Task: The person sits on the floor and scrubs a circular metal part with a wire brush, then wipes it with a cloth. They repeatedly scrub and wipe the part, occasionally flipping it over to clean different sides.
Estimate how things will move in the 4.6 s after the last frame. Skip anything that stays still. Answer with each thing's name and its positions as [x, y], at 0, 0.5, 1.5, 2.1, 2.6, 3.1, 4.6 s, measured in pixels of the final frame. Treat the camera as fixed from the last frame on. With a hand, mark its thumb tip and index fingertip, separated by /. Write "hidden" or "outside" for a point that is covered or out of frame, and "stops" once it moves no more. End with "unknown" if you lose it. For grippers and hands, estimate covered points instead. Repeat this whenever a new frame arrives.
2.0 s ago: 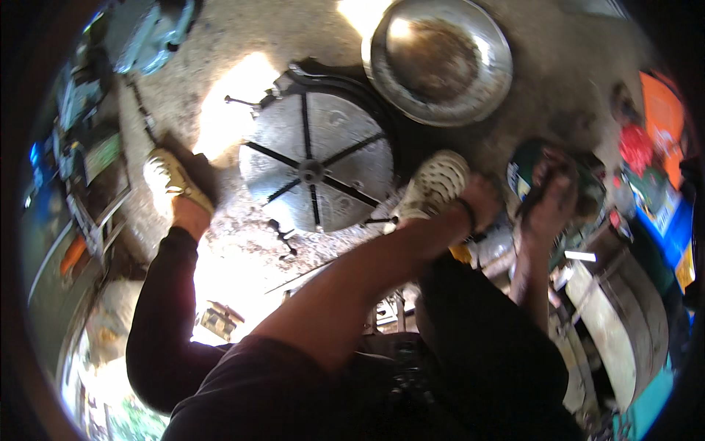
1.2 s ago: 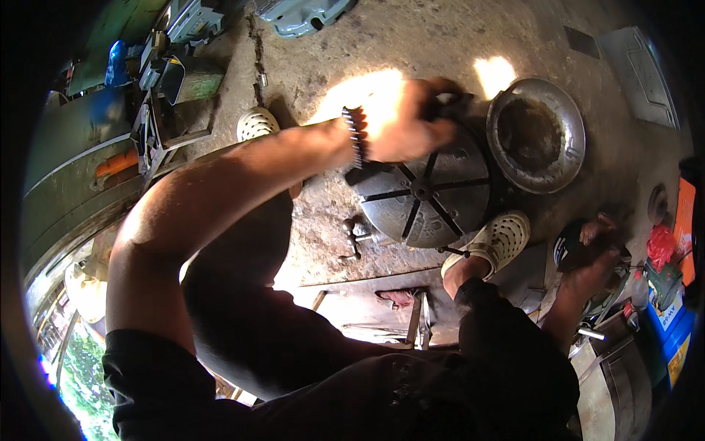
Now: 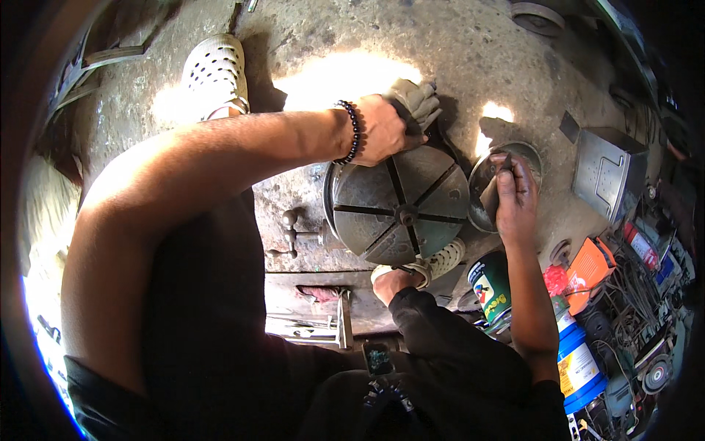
dirty gray work glove used as a rag: [414, 104] [340, 50] [321, 57] [322, 96] stops
folded gray sandpaper: [491, 193] [488, 184] [480, 160] [478, 164] [449, 140] [416, 116] [432, 125]
left hand: [384, 145]/[416, 137] [332, 67]/[337, 46] [306, 85]/[324, 57] [292, 80]/[305, 58] [272, 77]/[276, 54] [266, 81]/[270, 57] [414, 99]/[404, 95]
right hand: [496, 169]/[494, 159] [492, 167]/[488, 160] [466, 162]/[475, 149] [469, 156]/[479, 142] [399, 125]/[424, 104] [405, 121]/[416, 125] [412, 133]/[423, 104]

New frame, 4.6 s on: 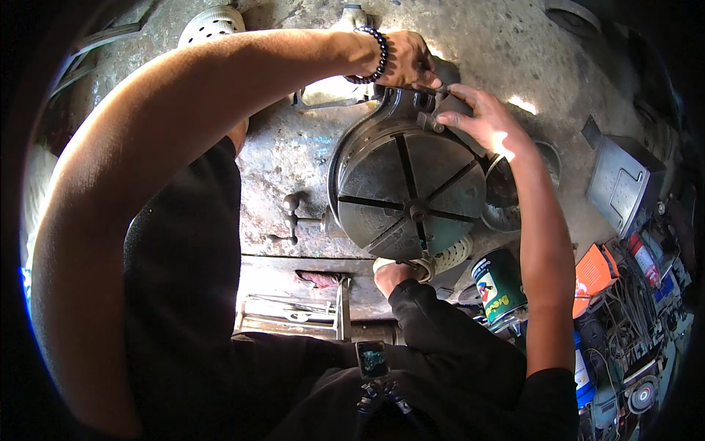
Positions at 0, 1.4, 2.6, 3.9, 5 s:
folded gray sandpaper: [455, 114] [447, 105] [452, 89] [450, 94] [447, 105]
left hand: [438, 84]/[427, 78] [439, 77]/[434, 64] [435, 83]/[435, 75] stops
right hand: [433, 120]/[447, 90] [427, 115]/[438, 87] [429, 109]/[443, 78] [430, 101]/[443, 73] [428, 121]/[436, 92]

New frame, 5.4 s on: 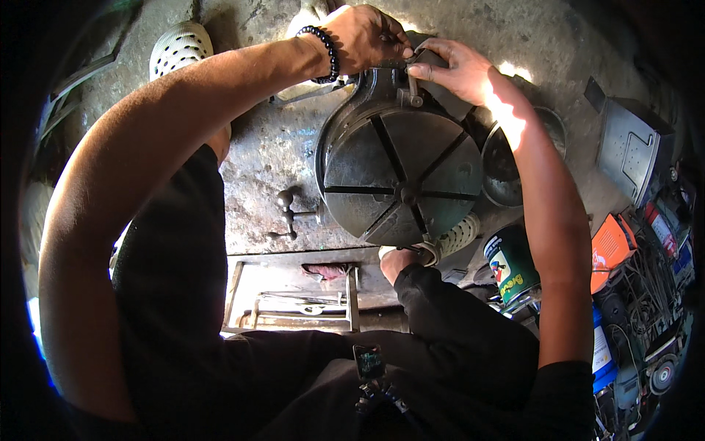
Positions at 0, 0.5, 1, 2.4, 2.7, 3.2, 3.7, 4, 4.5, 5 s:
folded gray sandpaper: [433, 66] [434, 70] [431, 76] [440, 106] [438, 101] [438, 101] [427, 89] [429, 89] [487, 100] [443, 84]
left hand: [406, 57]/[405, 52] [411, 58]/[409, 51] [395, 62]/[402, 58] [402, 66]/[391, 59] [405, 65]/[394, 59] [391, 70]/[382, 65] [397, 64]/[389, 60] [406, 61]/[394, 58] [409, 67]/[419, 62] [424, 57]/[428, 53]
right hand: [406, 80]/[417, 54] [406, 82]/[409, 60] [407, 90]/[415, 67] [404, 100]/[399, 75] [406, 96]/[403, 61] [400, 102]/[397, 66] [399, 95]/[402, 61] [405, 85]/[406, 55] [460, 75]/[472, 54] [416, 87]/[451, 56]

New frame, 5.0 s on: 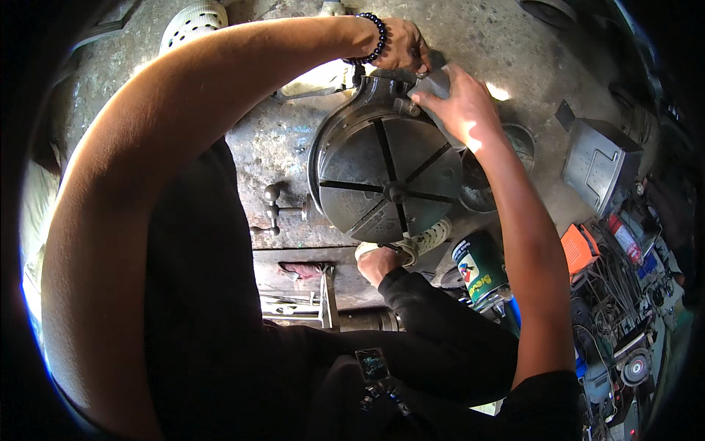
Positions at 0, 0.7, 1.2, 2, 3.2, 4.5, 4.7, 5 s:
folded gray sandpaper: [436, 97] [450, 97] [472, 106] [437, 121] [437, 115] [430, 114] [430, 112] [434, 118]
metal locking lever with ball end: [415, 94] [403, 102] [403, 102] [411, 113] stops
left hand: [421, 71]/[424, 68] [406, 42]/[413, 36] [366, 26]/[371, 16] [399, 134]/[414, 107] [390, 139]/[407, 116] [393, 139]/[411, 114] [388, 139]/[406, 114] [387, 138]/[406, 111]
right hand: [413, 97]/[446, 74] [420, 83]/[464, 57] [441, 90]/[484, 68] [429, 130]/[446, 104] [434, 138]/[431, 116] [442, 139]/[426, 112] stops

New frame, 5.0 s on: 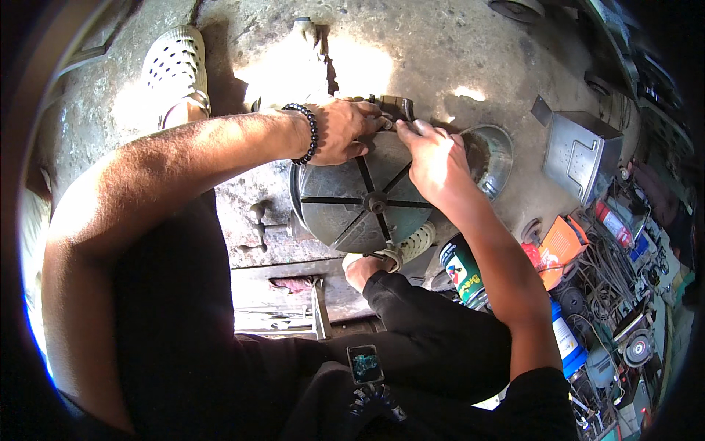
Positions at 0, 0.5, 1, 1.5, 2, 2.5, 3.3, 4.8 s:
folded gray sandpaper: [411, 127] [417, 128] [419, 124] [424, 123] stops
metal locking lever with ball end: [390, 123] [394, 126] [399, 128] [401, 127] [398, 129] [404, 132] [402, 128] [399, 128]
right hand: [422, 150]/[407, 124] [419, 146]/[406, 121] [421, 145]/[408, 120] [433, 147]/[414, 122] [429, 151]/[416, 129] [426, 143]/[414, 125] [430, 147]/[415, 124] [429, 140]/[421, 128]

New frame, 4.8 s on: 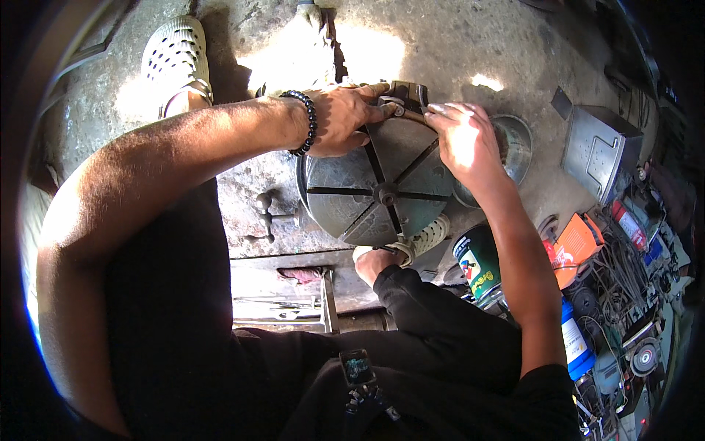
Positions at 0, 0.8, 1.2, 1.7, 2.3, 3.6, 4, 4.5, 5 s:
dirty gray work glove used as a rag: [300, 55] [300, 55] [300, 55] [300, 55] [300, 55] [384, 56] [449, 50] [398, 103] outside
folded gray sandpaper: [438, 110] [443, 110] [422, 105] [420, 105] [455, 109] [441, 144] hidden hidden hidden
metal locking lever with ball end: [411, 115] [417, 115] [401, 110] [396, 108] [417, 117] [399, 92] [378, 94] stops
left hand: [363, 137]/[393, 107] [364, 139]/[393, 106] [365, 138]/[392, 107] [364, 139]/[390, 108] [358, 107]/[380, 73] [386, 50]/[380, 30] [415, 70]/[406, 54] [389, 117]/[397, 91] outside
right hand: [443, 128]/[434, 114] [439, 124]/[427, 113] [430, 123]/[417, 113] [426, 126]/[411, 116] [466, 122]/[454, 110] [419, 110]/[411, 93] [405, 119]/[398, 95] [421, 131]/[421, 102] [445, 123]/[446, 98]

